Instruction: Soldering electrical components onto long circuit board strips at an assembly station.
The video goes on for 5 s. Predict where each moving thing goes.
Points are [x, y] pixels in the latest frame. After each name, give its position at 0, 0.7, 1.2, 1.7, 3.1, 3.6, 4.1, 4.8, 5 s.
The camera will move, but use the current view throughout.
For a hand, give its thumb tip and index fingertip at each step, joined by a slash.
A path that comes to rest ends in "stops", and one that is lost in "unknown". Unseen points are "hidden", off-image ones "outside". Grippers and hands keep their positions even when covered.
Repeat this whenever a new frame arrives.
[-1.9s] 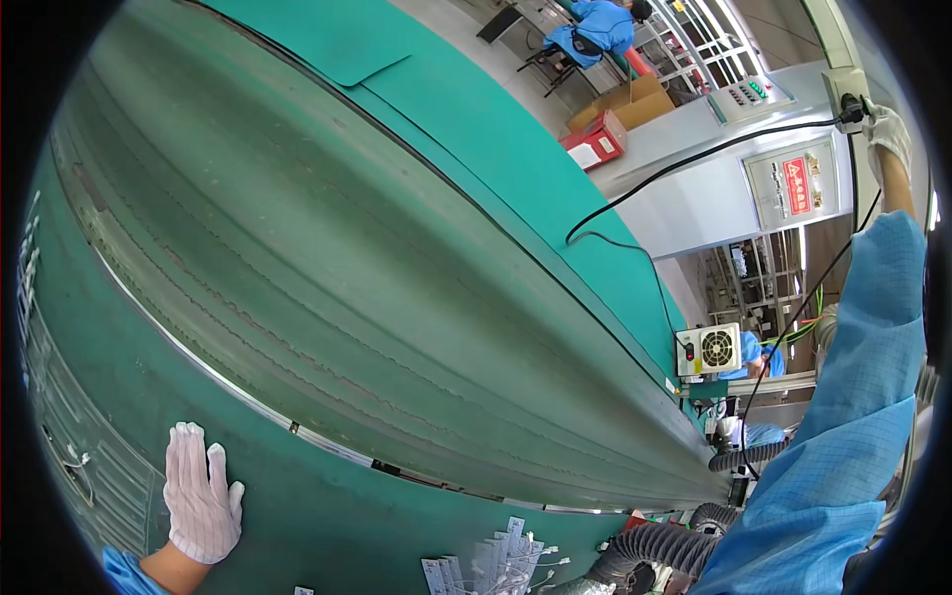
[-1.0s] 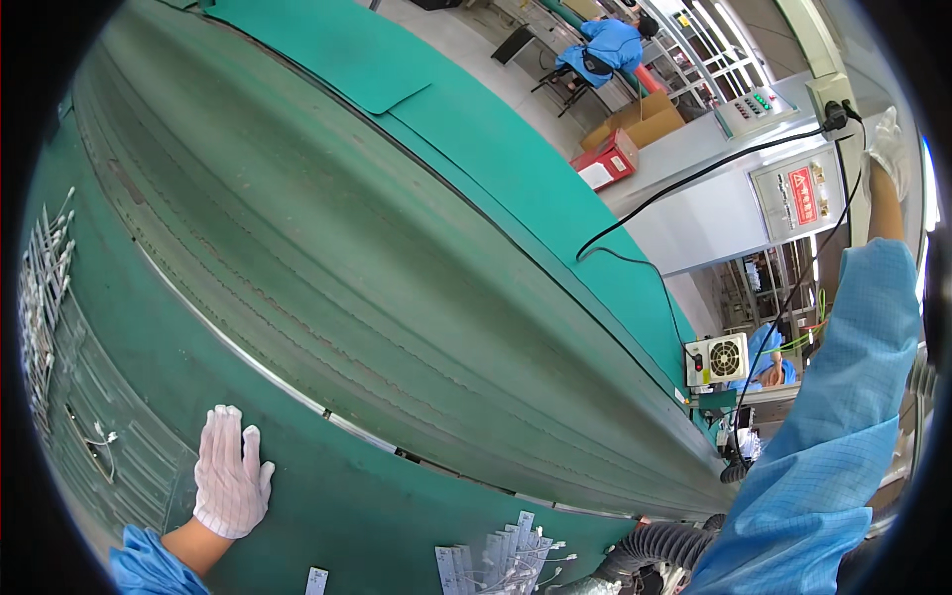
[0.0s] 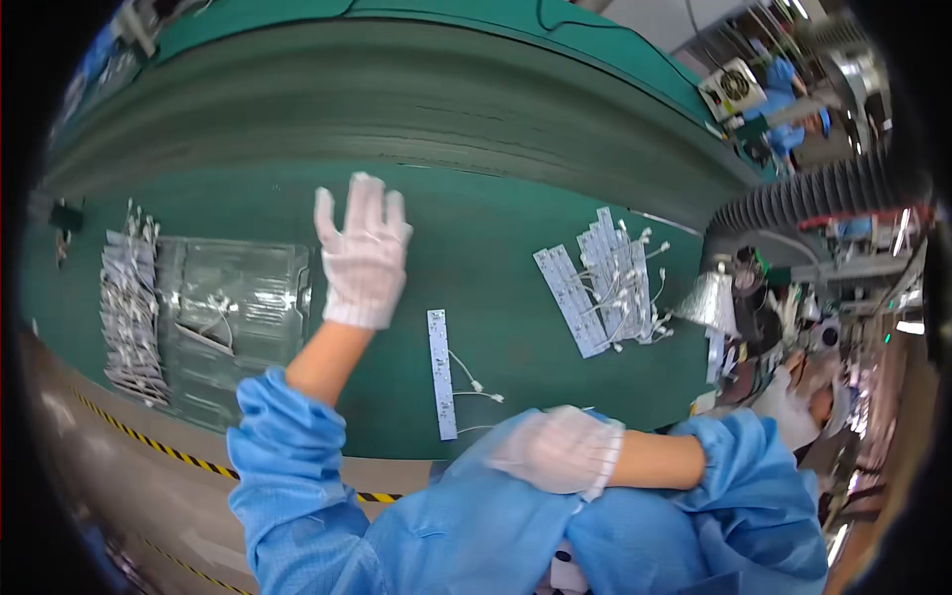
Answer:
black pouch with straps: hidden hidden hidden hidden [666, 405] [666, 405] [587, 395] [612, 394] [641, 402]
left hand: [398, 230]/[386, 198] [553, 420]/[556, 393] [576, 442]/[588, 413] [589, 443]/[607, 414] [630, 409]/[615, 422] [636, 404]/[629, 410] [647, 433]/[637, 436] [659, 467]/[649, 466] [668, 490]/[666, 484]
right hand: [508, 467]/[518, 458] [670, 499]/[641, 504] [711, 472]/[683, 473] [613, 427]/[602, 439] [650, 426]/[630, 430] [635, 429]/[619, 426] [587, 391]/[572, 392] [614, 387]/[605, 382] [643, 402]/[638, 395]

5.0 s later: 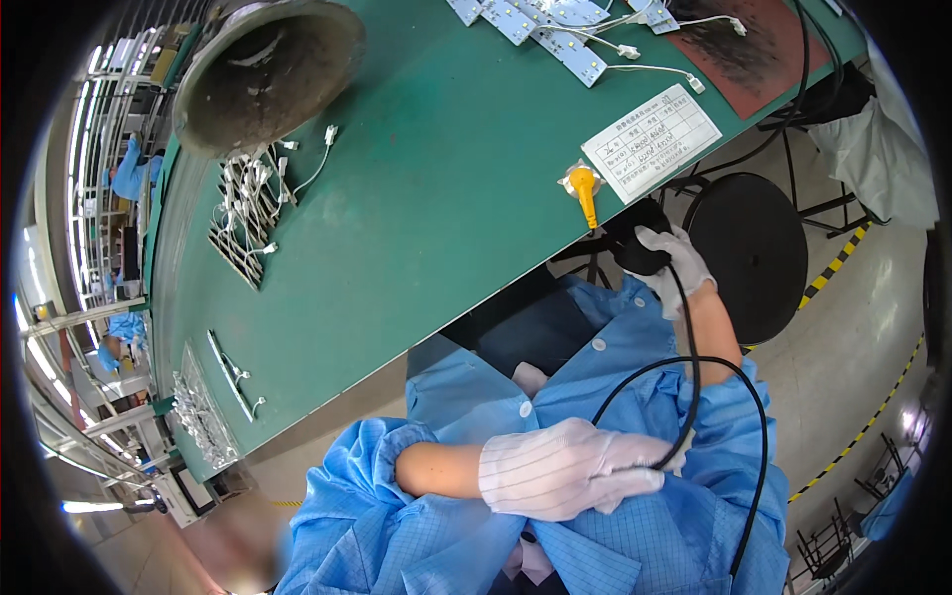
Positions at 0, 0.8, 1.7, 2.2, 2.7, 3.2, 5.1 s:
black pouch with straps: [637, 238] [799, 309] [744, 255] stops
left hand: [644, 494]/[669, 461] [643, 499]/[664, 454] [538, 392]/[544, 365] [341, 309]/[307, 285] [341, 301]/[312, 280] [326, 298]/[305, 276] [335, 299]/[313, 278]
right hand: [647, 235]/[650, 223] [879, 322]/[877, 282] [771, 306]/[791, 274] [624, 308]/[628, 289] [588, 335]/[593, 313] [567, 372]/[576, 346] [573, 364]/[579, 342]

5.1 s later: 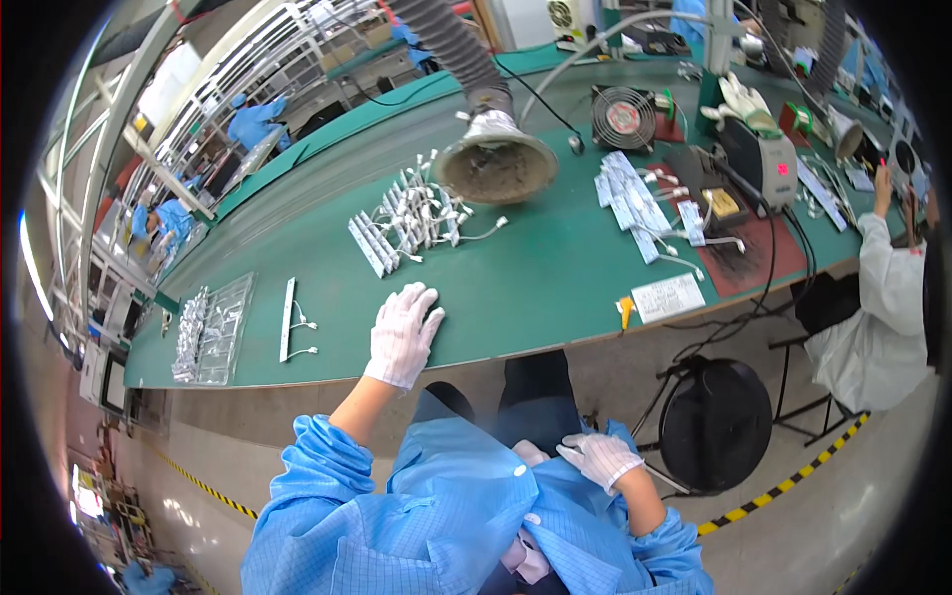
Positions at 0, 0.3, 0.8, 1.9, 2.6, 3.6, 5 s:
black soldering iron: [736, 181] [736, 181] [736, 181] [736, 181] [736, 181] [740, 185] [796, 219]
left hand: [438, 316]/[431, 295] [441, 318]/[434, 298] [438, 336]/[431, 302] [432, 350]/[429, 312] [436, 328]/[430, 301] [416, 344]/[420, 315] [409, 335]/[417, 309]
right hand: [564, 450]/[571, 443] [569, 439]/[574, 437] [518, 398]/[522, 394] [489, 388]/[497, 394] [510, 417]/[511, 412] [749, 173]/[746, 168] [805, 211]/[805, 184]

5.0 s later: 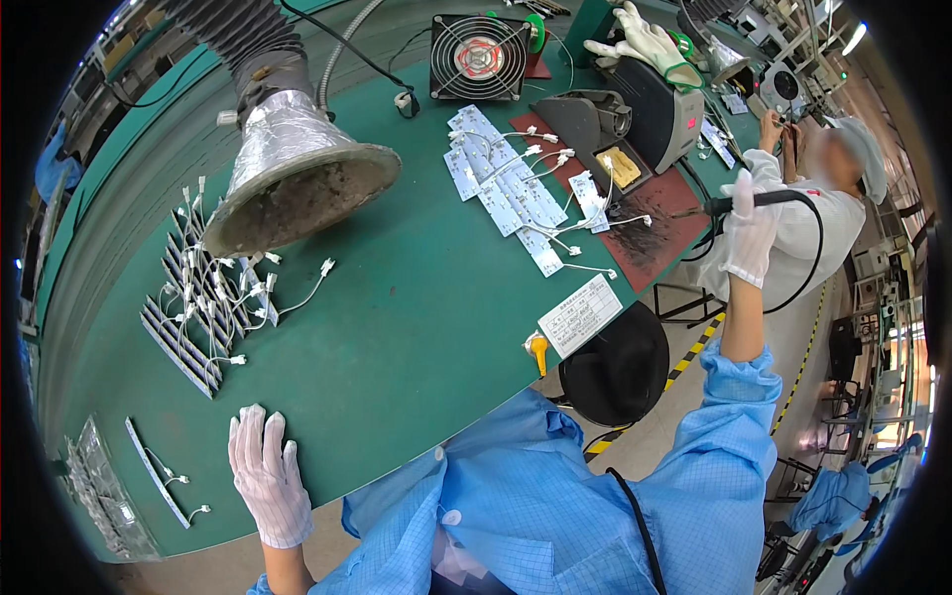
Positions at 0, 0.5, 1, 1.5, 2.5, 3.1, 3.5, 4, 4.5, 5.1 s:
black soldering iron: [729, 205] [717, 205] [599, 213] [399, 275] [390, 361] [363, 377] [359, 378] [359, 377] [370, 377] [362, 380]
LED circuit strip with white wires: [176, 356] [176, 356] [176, 356] [152, 322] [333, 358] stops
left hand: [284, 450]/[274, 419] [286, 445]/[278, 418] [206, 411]/[184, 405] [182, 338]/[177, 345] [352, 372]/[350, 360] [352, 373]/[341, 344] [352, 371]/[344, 344] [351, 365]/[340, 354] stops
right hand: [728, 184]/[738, 162] [720, 201]/[721, 181] [640, 189]/[608, 169] [428, 226]/[404, 223] [425, 320]/[435, 292] [435, 347]/[419, 335] [433, 345]/[417, 330] [432, 347]/[417, 331] [443, 346]/[427, 325] [433, 344]/[417, 328]

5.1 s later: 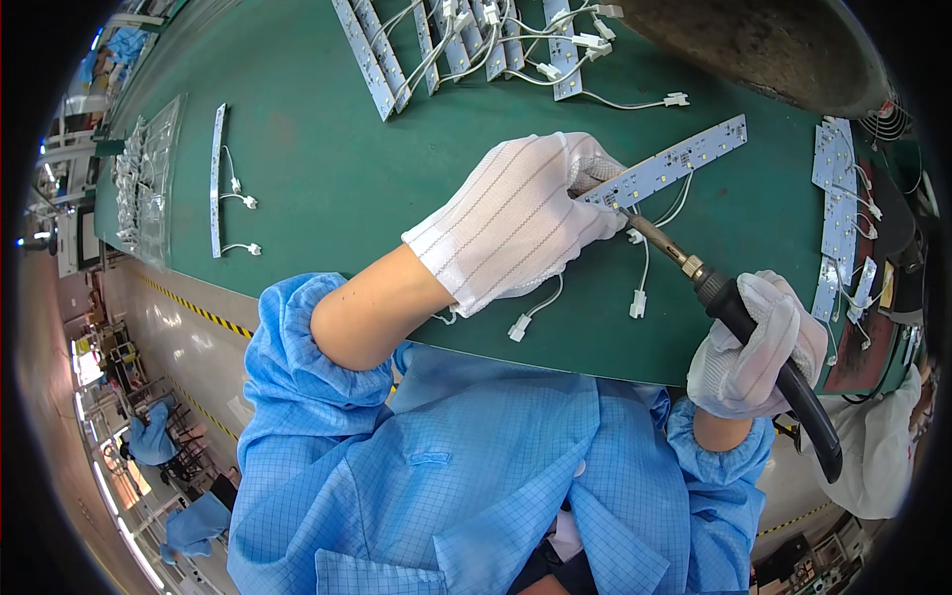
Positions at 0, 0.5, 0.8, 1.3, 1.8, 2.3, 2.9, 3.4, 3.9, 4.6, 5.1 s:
black soldering iron: [723, 299] [774, 290] [779, 287] [742, 297] [740, 294] [747, 299] [739, 298] [761, 298] [773, 293] [756, 297] [769, 297]
LED circuit strip with white wires: [604, 198] [589, 215] [624, 198] [607, 206] [605, 205] [602, 199] [602, 198] [589, 214] [543, 264] stops
left hand: [616, 224]/[603, 193] [581, 246]/[548, 198] [647, 223]/[614, 167] [633, 227]/[608, 197] [632, 225]/[605, 197] [633, 223]/[605, 191] [633, 225]/[601, 196] [622, 238]/[590, 199] [646, 251]/[632, 202] [643, 236]/[630, 199] [639, 235]/[633, 213]
right hand: [739, 296]/[766, 279] [787, 279]/[822, 272] [800, 285]/[831, 275] [742, 297]/[787, 288] [732, 300]/[787, 284] [762, 290]/[802, 280] [746, 297]/[786, 284] [780, 282]/[813, 275] [786, 292]/[827, 281] [746, 290]/[808, 283] [775, 280]/[820, 279]

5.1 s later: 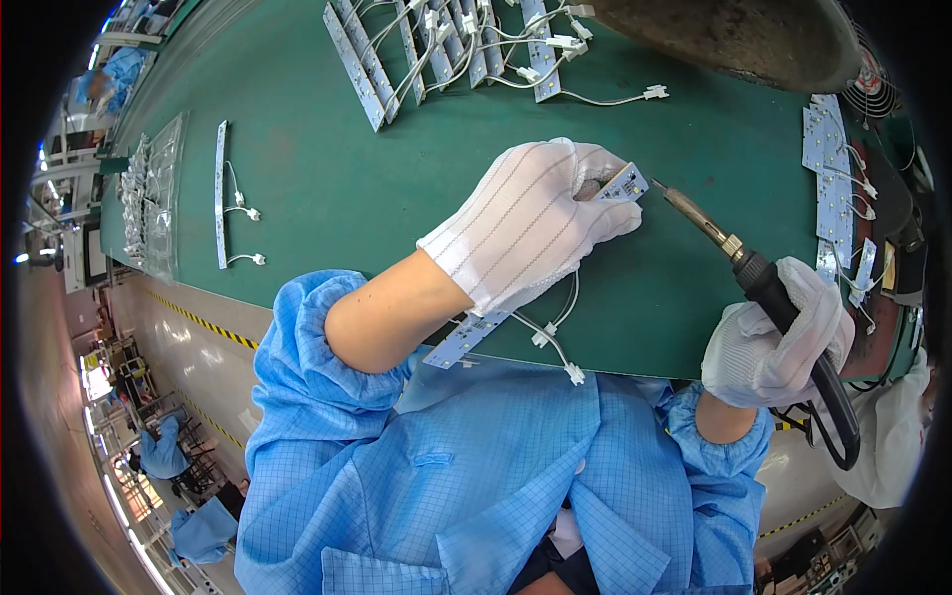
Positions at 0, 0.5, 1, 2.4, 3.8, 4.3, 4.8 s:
black soldering iron: [762, 281] [746, 284] [745, 282] [769, 255] [771, 277] [782, 252] [801, 234]
LED circuit strip with white wires: [535, 268] [535, 266] [535, 266] [238, 169] [238, 94] stops
LED circuit strip with white wires: [353, 68] [353, 68] [353, 68] [353, 68] [349, 58] [178, 39] [572, 234]
left hand: [625, 228]/[619, 207] [624, 222]/[604, 187] [625, 221]/[605, 186] [242, 172]/[232, 172] [385, 88]/[373, 85] [223, 68]/[232, 32] [547, 271]/[574, 227]
right hand: [767, 264]/[812, 259] [768, 271]/[802, 261] [764, 270]/[798, 261] [781, 271]/[812, 229] [759, 255]/[807, 247] [763, 247]/[825, 227] [814, 252]/[823, 220]

